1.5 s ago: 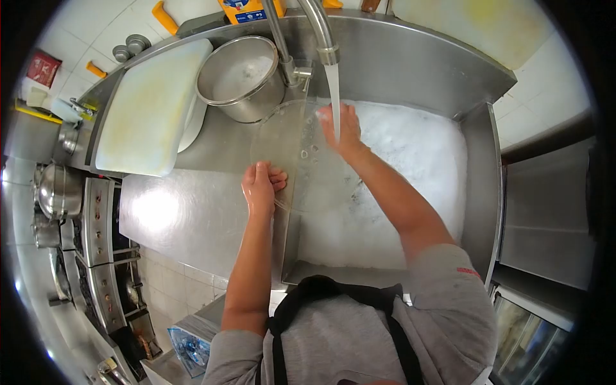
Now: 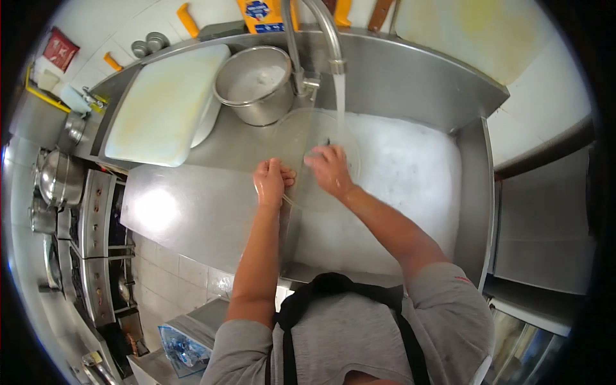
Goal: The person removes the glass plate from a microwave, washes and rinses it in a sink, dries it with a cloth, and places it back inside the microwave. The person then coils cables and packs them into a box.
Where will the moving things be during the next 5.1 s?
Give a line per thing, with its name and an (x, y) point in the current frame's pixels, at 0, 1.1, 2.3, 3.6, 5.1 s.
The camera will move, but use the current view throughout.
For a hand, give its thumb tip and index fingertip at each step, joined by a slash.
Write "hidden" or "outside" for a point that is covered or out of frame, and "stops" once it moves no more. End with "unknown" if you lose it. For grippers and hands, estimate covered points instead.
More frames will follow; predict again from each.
round glass microwave plate: (313, 159) (321, 162) (347, 156) (359, 148) (351, 145)
green scouring sponge: (313, 156) (256, 84) stops
left hand: (276, 159)/(281, 163) (280, 157)/(283, 159) (316, 173)/(305, 143) (328, 150)/(332, 123) (310, 172)/(315, 134)
right hand: (313, 168)/(307, 163) (363, 164)/(353, 165) (299, 150)/(297, 119) (355, 198)/(345, 177) (333, 151)/(335, 118)

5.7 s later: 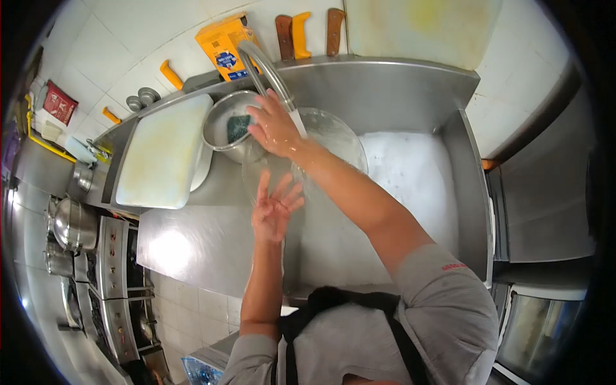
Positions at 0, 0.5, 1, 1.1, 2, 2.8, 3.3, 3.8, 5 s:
round glass microwave plate: (305, 166) (310, 158) (354, 142) (363, 139) (329, 170) (332, 170) (334, 171) (335, 162) (330, 165)
left hand: (272, 207)/(269, 172) (277, 198)/(273, 169) (296, 132)/(303, 132) (310, 107)/(311, 109) (315, 179)/(310, 167) (318, 186)/(313, 174) (317, 188)/(311, 169) (329, 171)/(318, 145) (330, 198)/(323, 158)
right hand: (252, 129)/(253, 109) (271, 189)/(263, 159) (403, 150)/(390, 148) (411, 150)/(399, 148) (378, 171)/(365, 172) (379, 173)/(369, 174) (379, 174)/(369, 175) (381, 171)/(370, 171) (375, 168)/(364, 170)

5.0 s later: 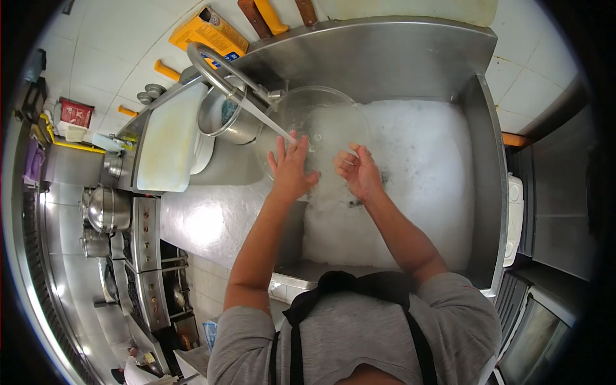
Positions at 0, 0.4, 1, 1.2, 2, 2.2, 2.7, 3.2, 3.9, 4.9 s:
round glass microwave plate: (313, 143) (314, 145) (313, 145) (313, 146) (306, 147) (307, 152) (301, 158) (303, 156) (314, 135) (281, 157)
left hand: (314, 178)/(302, 137) (312, 183)/(305, 141) (313, 184)/(306, 143) (313, 181)/(307, 144) (352, 144)/(348, 117) (319, 123)/(308, 103) (312, 128)/(307, 114) (337, 156)/(337, 131) (310, 182)/(317, 160) (231, 185)/(246, 168)
right hand: (364, 145)/(352, 147) (365, 149)/(352, 149) (364, 149)/(352, 149) (363, 150)/(351, 150) (361, 147)/(347, 147) (360, 152)/(347, 153) (352, 153)/(341, 156) (354, 153)/(340, 155) (337, 133)/(340, 121) (322, 171)/(310, 165)

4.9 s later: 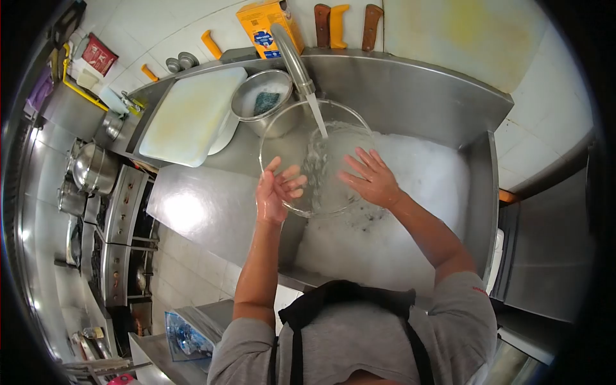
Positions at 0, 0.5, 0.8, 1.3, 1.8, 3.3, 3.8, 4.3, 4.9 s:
round glass microwave plate: (319, 159) (358, 157) (313, 170) (276, 184) (308, 179) (237, 205) (177, 335) outside hidden
left hand: (264, 172)/(280, 161) (304, 168)/(308, 169) (264, 174)/(274, 171) (244, 193)/(256, 188) (263, 188)/(275, 185) (188, 228)/(200, 219) (168, 365)/(171, 352) outside unknown
right hand: (354, 181)/(347, 173) (404, 157)/(397, 162) (355, 166)/(350, 179) (273, 161)/(276, 159) (329, 149)/(331, 149) (323, 152)/(316, 163) (277, 160)/(270, 167) outside outside

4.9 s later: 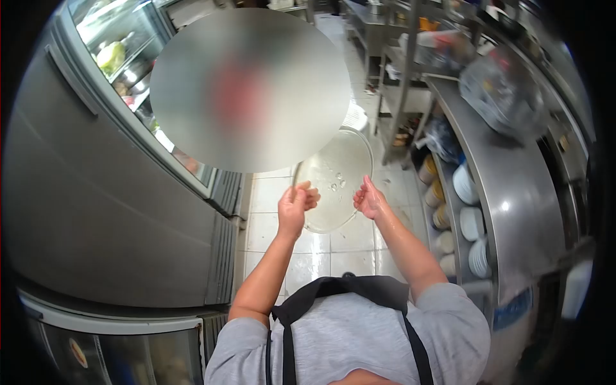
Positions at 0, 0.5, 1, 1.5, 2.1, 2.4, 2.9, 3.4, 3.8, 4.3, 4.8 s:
round glass microwave plate: (333, 180) (274, 94) (256, 65) (228, 51) (229, 37) (228, 34) (229, 29) (229, 29) (229, 28) (231, 18) (230, 18)
pink cloth: hidden (208, 19) (208, 19) (208, 19) (208, 19) (208, 19) (208, 19) (206, 21) (216, 6) (239, 20) (234, 21)
left hand: (301, 189)/(307, 184) (263, 106)/(264, 102) (245, 68)/(247, 68) (218, 54)/(219, 55) (219, 39)/(220, 40) (220, 35)/(220, 37) (222, 30)/(222, 32) (227, 27)/(226, 30) (227, 26)/(226, 29) (229, 18)/(228, 20) (230, 19)/(228, 20)
right hand: (366, 177)/(360, 186) (299, 103)/(290, 111) (353, 108)/(362, 112) (288, 69)/(292, 71) (301, 42)/(309, 44) (260, 25)/(262, 29) (234, 15)/(238, 18) (207, 18)/(209, 19) (217, 0)/(215, 2) (236, 16)/(232, 15) (226, 18)/(222, 16)

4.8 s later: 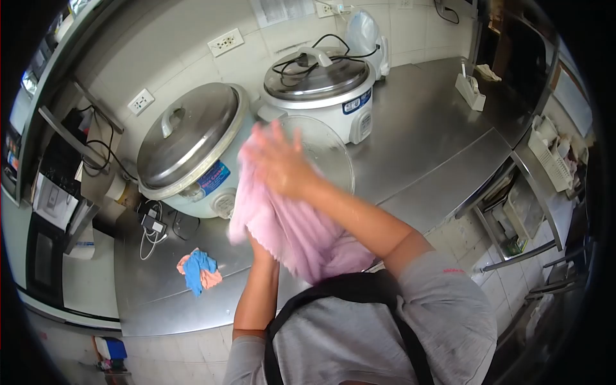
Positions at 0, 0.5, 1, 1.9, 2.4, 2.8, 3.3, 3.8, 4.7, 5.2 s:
round glass microwave plate: (300, 171) (295, 177) (269, 159) (287, 172) (279, 164) (286, 164) (294, 181) (283, 159) (271, 140) (286, 148)
pink cloth: (289, 217) (330, 187) (309, 168) (332, 194) (338, 201) (342, 139) (323, 163) (330, 152) (304, 135) (282, 136)
left hand: (272, 202)/(266, 190) (261, 199)/(267, 187) (230, 196)/(237, 181) (226, 190)/(235, 198) (228, 184)/(234, 185) (237, 174)/(244, 170) (265, 188)/(269, 183) (241, 166)/(246, 160) (223, 172)/(228, 163) (224, 178)/(231, 178)
right hand: (257, 174)/(247, 146) (300, 142)/(315, 120) (268, 170)/(272, 141) (382, 136)/(316, 138) (362, 144)/(327, 149) (333, 127)/(321, 125) (294, 106)/(298, 116) (322, 101)/(321, 111) (254, 154)/(259, 130) (313, 126)/(281, 123)

